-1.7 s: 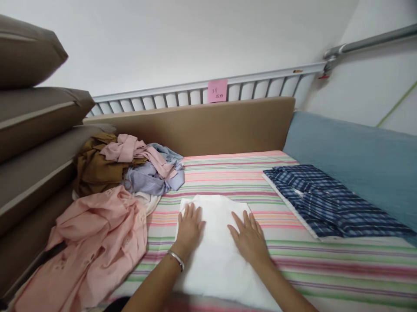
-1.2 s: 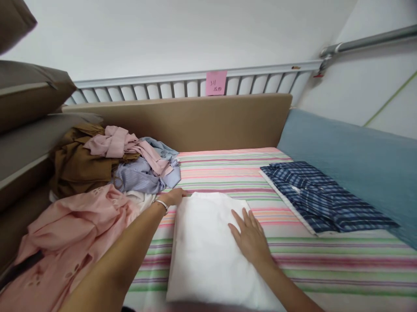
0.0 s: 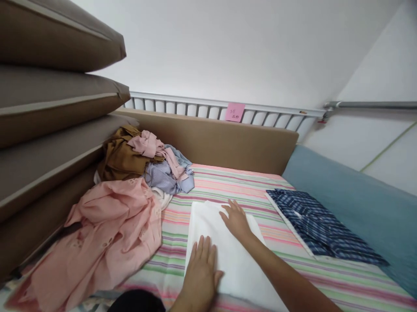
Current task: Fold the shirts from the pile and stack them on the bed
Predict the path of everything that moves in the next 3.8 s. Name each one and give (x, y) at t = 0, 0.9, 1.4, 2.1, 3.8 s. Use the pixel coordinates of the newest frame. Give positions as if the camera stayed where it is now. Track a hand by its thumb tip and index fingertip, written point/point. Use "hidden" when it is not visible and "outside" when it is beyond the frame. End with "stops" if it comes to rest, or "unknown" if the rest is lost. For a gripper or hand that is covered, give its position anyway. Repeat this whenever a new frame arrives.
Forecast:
folded white shirt: (225, 247) (222, 249) (227, 245) (224, 256) (226, 247)
left hand: (219, 273)/(215, 247) (228, 273)/(219, 246) (218, 259)/(213, 240) (193, 234)/(193, 244) (185, 247)/(178, 237)
right hand: (222, 212)/(222, 206) (191, 204)/(194, 207) (192, 200)/(192, 204) (193, 206)/(190, 209) (275, 256)/(273, 253)

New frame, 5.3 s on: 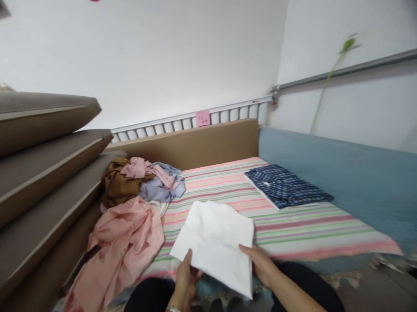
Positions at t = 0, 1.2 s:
folded white shirt: (215, 243) (285, 184)
left hand: (192, 251)/(192, 251) (260, 175)/(258, 174)
right hand: (237, 245)/(233, 242) (295, 190)/(297, 189)

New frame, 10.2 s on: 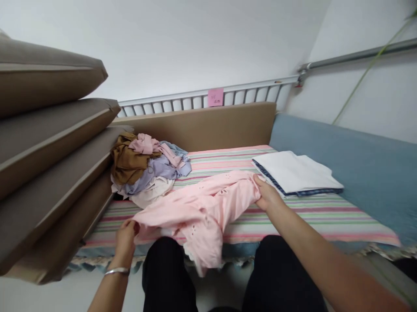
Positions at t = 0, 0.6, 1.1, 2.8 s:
pink eyelet shirt: (199, 212) (201, 210) (188, 219) (175, 224)
left hand: (136, 221)/(137, 221) (111, 200)/(110, 200) (137, 186)/(132, 183) (99, 224)/(100, 219)
right hand: (249, 176)/(245, 175) (280, 163)/(274, 160) (248, 161)/(250, 158) (219, 218)/(214, 218)

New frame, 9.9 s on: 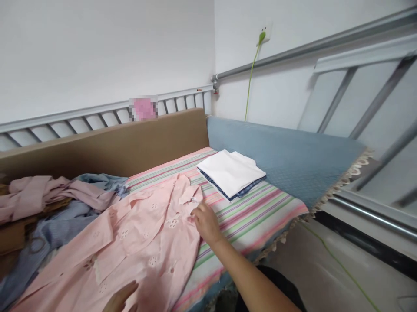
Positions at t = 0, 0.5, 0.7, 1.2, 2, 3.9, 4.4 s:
pink eyelet shirt: (134, 247) (131, 239) (136, 236) (140, 233) (145, 226) (134, 283) (142, 278)
right hand: (196, 213)/(191, 215) (197, 225)/(192, 225) (206, 206)/(200, 203) (209, 206)/(203, 206) (215, 205)/(210, 206) (208, 247)/(213, 248) (214, 248)/(218, 241)

